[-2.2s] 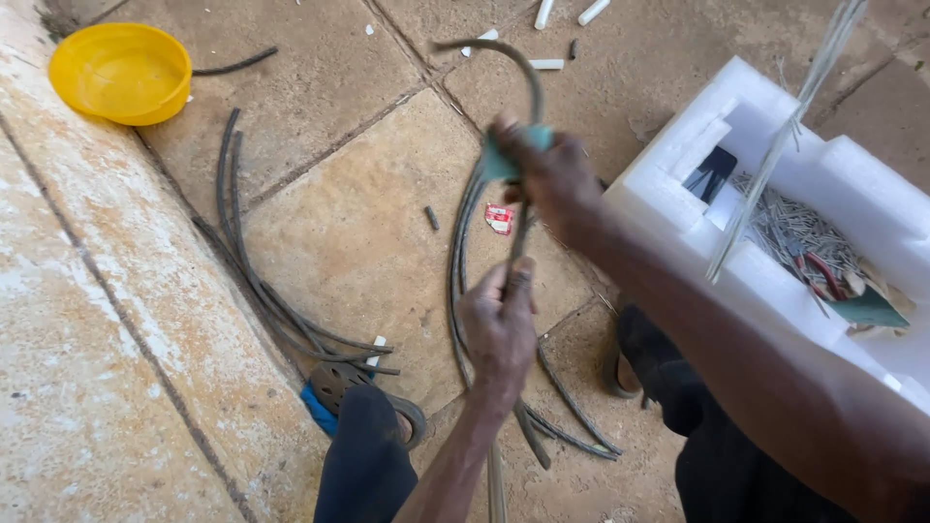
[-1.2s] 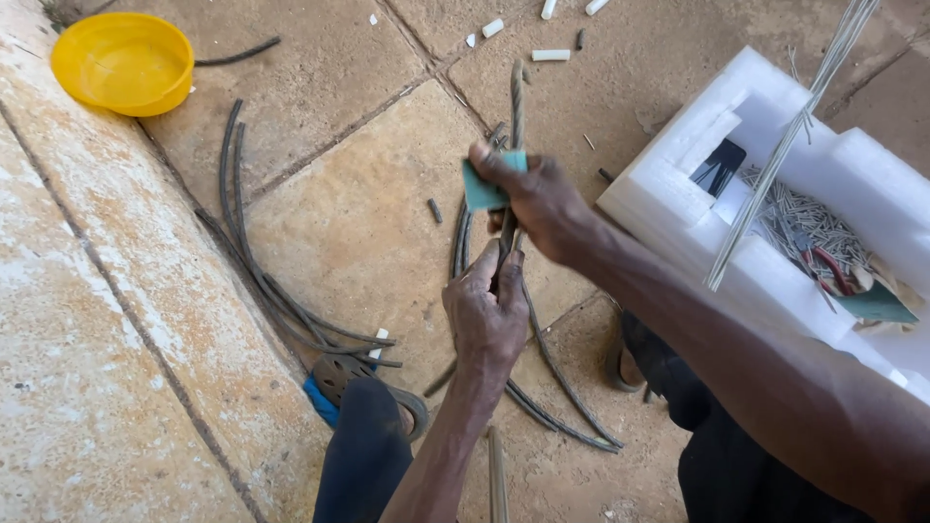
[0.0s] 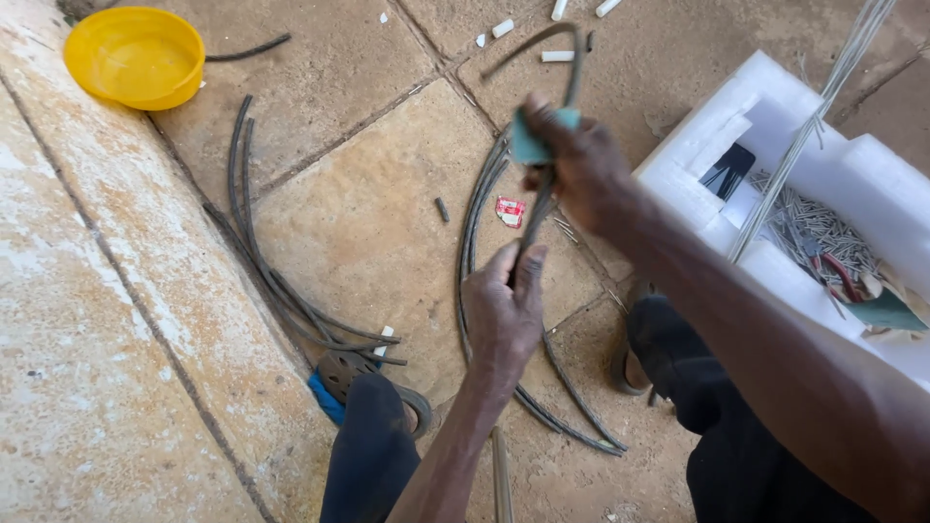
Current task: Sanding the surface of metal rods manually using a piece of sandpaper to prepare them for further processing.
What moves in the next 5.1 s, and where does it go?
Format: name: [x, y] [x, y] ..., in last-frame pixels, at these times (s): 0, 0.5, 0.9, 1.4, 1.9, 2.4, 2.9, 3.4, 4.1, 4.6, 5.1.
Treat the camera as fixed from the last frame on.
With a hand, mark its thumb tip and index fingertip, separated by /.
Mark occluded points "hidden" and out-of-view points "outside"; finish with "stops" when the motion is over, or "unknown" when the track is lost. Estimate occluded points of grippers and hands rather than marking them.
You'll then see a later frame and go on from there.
green sandpaper piece: [539, 137] [515, 160] [509, 164] [526, 148] [518, 159] [555, 121] [501, 168] [497, 171] [546, 133] [526, 150] [527, 153]
curved gray twisted metal rod: [545, 192] [529, 199] [524, 200] [541, 195] [530, 200] [570, 183] [524, 203] [521, 210] [571, 180] [559, 188] [558, 180]
left hand: [541, 246]/[536, 249] [534, 239]/[532, 243] [529, 241]/[530, 244] [544, 246]/[540, 250] [531, 239]/[528, 245] [564, 262]/[564, 261] [532, 251]/[538, 258] [525, 258]/[533, 264] [571, 293]/[570, 300] [569, 312]/[565, 318] [576, 286]/[565, 299]
right hand: [526, 93]/[523, 142] [495, 127]/[503, 172] [489, 134]/[499, 175] [512, 108]/[513, 158] [504, 126]/[511, 173] [547, 89]/[537, 122] [480, 137]/[486, 172] [477, 141]/[489, 177] [533, 96]/[533, 139] [506, 115]/[511, 149] [506, 114]/[514, 154]

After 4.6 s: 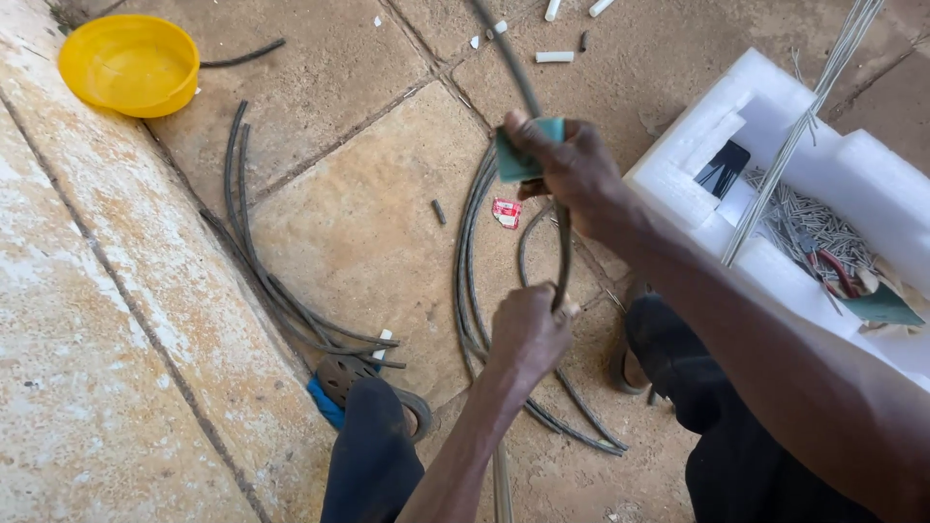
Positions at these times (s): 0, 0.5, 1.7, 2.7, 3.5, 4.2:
green sandpaper piece: [525, 151] [525, 154] [478, 213] [476, 208] [551, 129] [488, 203]
curved gray twisted metal rod: [558, 189] [557, 180] [495, 180] [490, 173] [568, 179] [512, 184]
left hand: [570, 312]/[566, 318] [577, 286]/[566, 299] [536, 271]/[526, 279] [524, 246]/[517, 263] [559, 258]/[551, 276] [527, 253]/[531, 256]
right hand: [504, 117]/[510, 150] [504, 116]/[513, 155] [450, 197]/[469, 216] [448, 185]/[468, 209] [536, 91]/[538, 134] [457, 177]/[477, 210]

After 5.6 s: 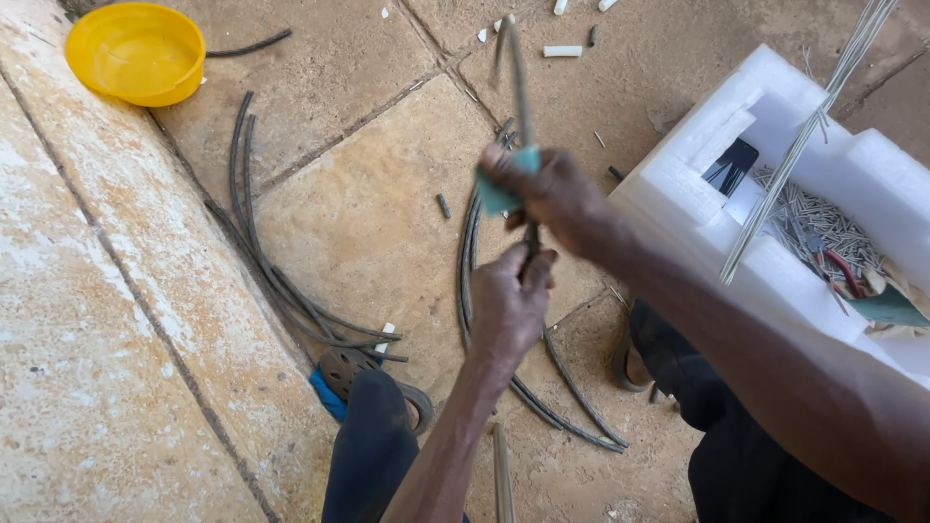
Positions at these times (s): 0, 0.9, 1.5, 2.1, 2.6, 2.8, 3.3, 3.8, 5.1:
green sandpaper piece: [504, 180] [512, 167] [508, 175] [474, 215] [477, 210] [493, 189] [479, 212] [475, 216] [522, 159]
curved gray twisted metal rod: [529, 182] [537, 187] [536, 178] [487, 172] [493, 165] [513, 163] [487, 168] [484, 170] [544, 146]
left hand: [551, 252]/[552, 267] [550, 248]/[548, 267] [557, 276]/[551, 292] [527, 249]/[523, 264] [535, 260]/[532, 267] [556, 270]/[555, 282] [537, 261]/[538, 268] [533, 253]/[530, 269] [552, 314]/[553, 316]
right hand: [476, 155]/[493, 191] [483, 140]/[496, 178] [481, 148]/[497, 184] [451, 199]/[473, 216] [453, 197]/[475, 216] [468, 165]/[486, 192] [449, 194]/[475, 214] [447, 206]/[479, 228] [498, 132]/[513, 166]

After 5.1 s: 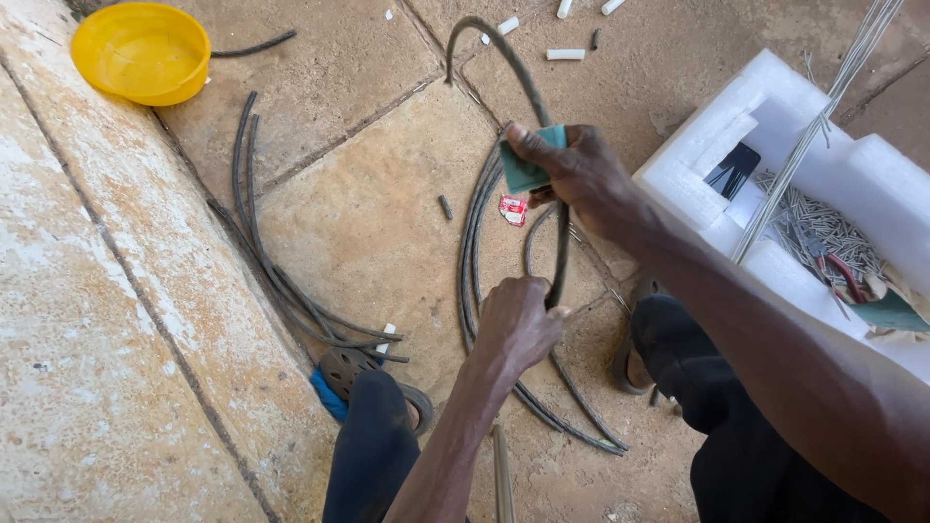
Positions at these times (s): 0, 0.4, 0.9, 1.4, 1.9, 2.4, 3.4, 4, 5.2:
green sandpaper piece: [530, 158] [510, 185] [524, 165] [525, 162] [499, 196] [510, 173] [500, 186] [472, 168] [496, 131]
curved gray twisted metal rod: [552, 145] [529, 151] [540, 147] [550, 141] [516, 158] [528, 149] [516, 156] [500, 163] [517, 184]
left hand: [557, 314]/[558, 316] [561, 277]/[552, 292] [562, 291]/[561, 288] [563, 289]/[560, 293] [560, 278]/[551, 287] [554, 292]/[546, 296] [548, 283]/[541, 289] [520, 267]/[509, 258] [521, 238]/[514, 233]
right hand: [507, 130]/[521, 165] [486, 159]/[506, 184] [497, 136]/[508, 171] [504, 125]/[512, 164] [479, 170]/[491, 200] [496, 141]/[502, 179] [493, 151]/[496, 190] [457, 135]/[470, 167] [495, 98]/[486, 130]

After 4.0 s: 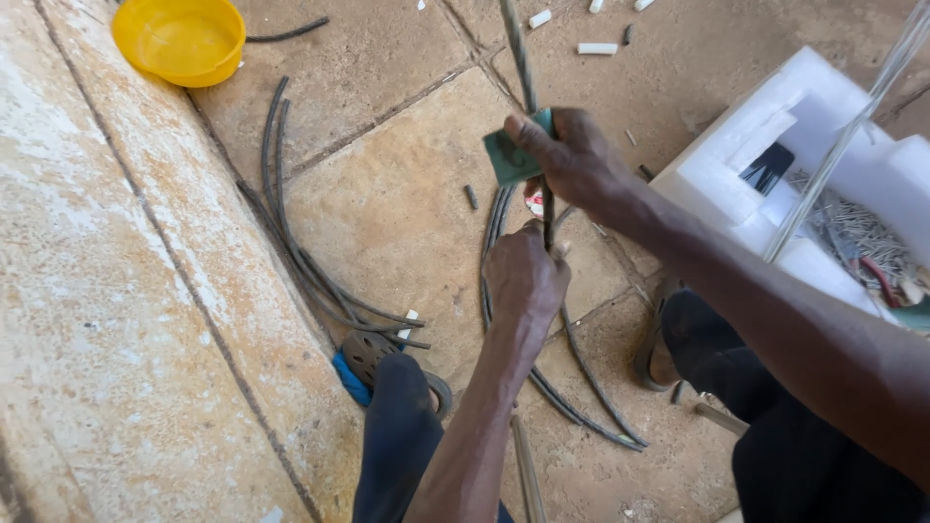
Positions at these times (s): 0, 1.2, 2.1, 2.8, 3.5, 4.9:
green sandpaper piece: [517, 150] [541, 115] [508, 162] [571, 86] [532, 142] [554, 107]
curved gray twisted metal rod: [541, 148] [557, 170] [520, 197] [578, 217] [553, 231] [589, 235]
left hand: [556, 253]/[544, 245] [558, 225]/[550, 220] [523, 188]/[550, 203] [574, 216]/[602, 233] [550, 207]/[578, 220] [584, 223]/[613, 242]
right hand: [507, 114]/[514, 150] [544, 81]/[529, 114] [502, 133]/[512, 181] [578, 53]/[564, 92] [526, 114]/[523, 153] [555, 79]/[539, 110]

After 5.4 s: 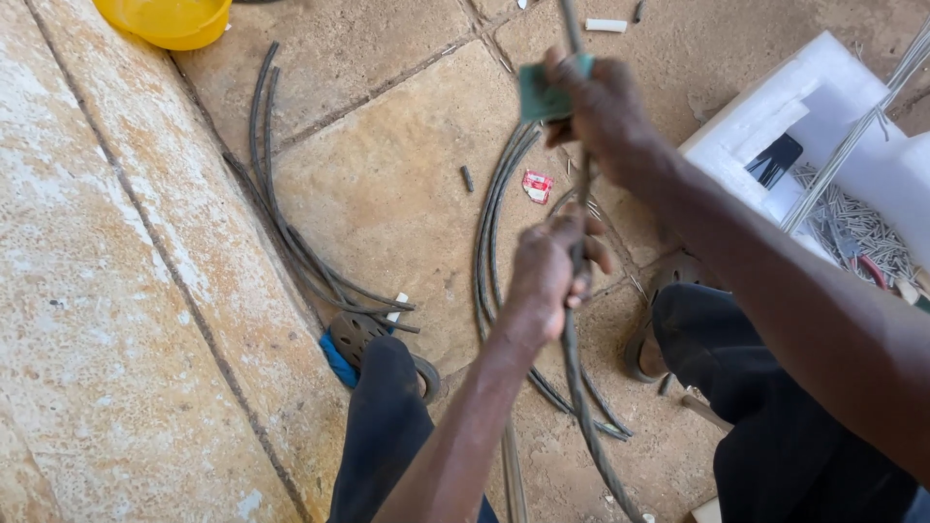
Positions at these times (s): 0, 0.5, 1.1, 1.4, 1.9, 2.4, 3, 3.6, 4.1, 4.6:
green sandpaper piece: [551, 89] [516, 122] [533, 97] [546, 99] [548, 100] [561, 87] [522, 126] [497, 154] [538, 121] [555, 102]
curved gray twisted metal rod: [580, 221] [544, 201] [548, 168] [549, 169] [566, 173] [574, 176] [542, 182] [519, 190] [545, 175] [541, 171]
left hand: [576, 210]/[604, 230] [540, 187]/[567, 210] [549, 193]/[561, 204] [563, 195]/[554, 223] [585, 200]/[576, 222] [581, 211]/[578, 225] [559, 205]/[561, 209] [523, 183]/[546, 196] [555, 191]/[568, 202] [555, 194]/[567, 209]
right hand: [548, 58]/[539, 96] [514, 97]/[511, 131] [531, 65]/[522, 104] [552, 69]/[536, 104] [551, 70]/[533, 107] [568, 52]/[546, 95] [523, 99]/[510, 142] [484, 128]/[490, 175] [540, 93]/[525, 138] [560, 64]/[546, 108]

